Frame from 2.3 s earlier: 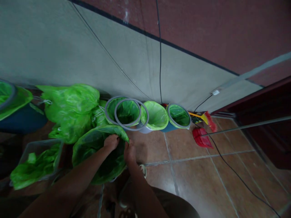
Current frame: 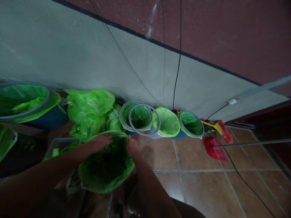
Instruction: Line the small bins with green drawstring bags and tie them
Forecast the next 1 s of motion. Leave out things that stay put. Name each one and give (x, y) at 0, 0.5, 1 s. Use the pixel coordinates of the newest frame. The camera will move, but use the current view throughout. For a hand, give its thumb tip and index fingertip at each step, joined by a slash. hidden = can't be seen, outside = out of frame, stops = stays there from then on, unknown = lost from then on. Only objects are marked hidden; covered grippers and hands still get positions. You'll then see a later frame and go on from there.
right hand: (128, 140)/(128, 138) (124, 134)/(121, 133) (129, 141)/(129, 138)

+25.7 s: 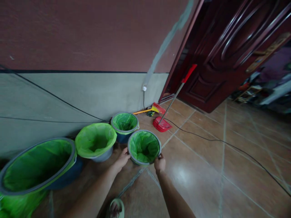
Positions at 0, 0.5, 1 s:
left hand: (133, 154)/(132, 147) (127, 165)/(127, 159) outside
right hand: (156, 156)/(157, 152) (149, 153)/(151, 151) (140, 175)/(143, 177)

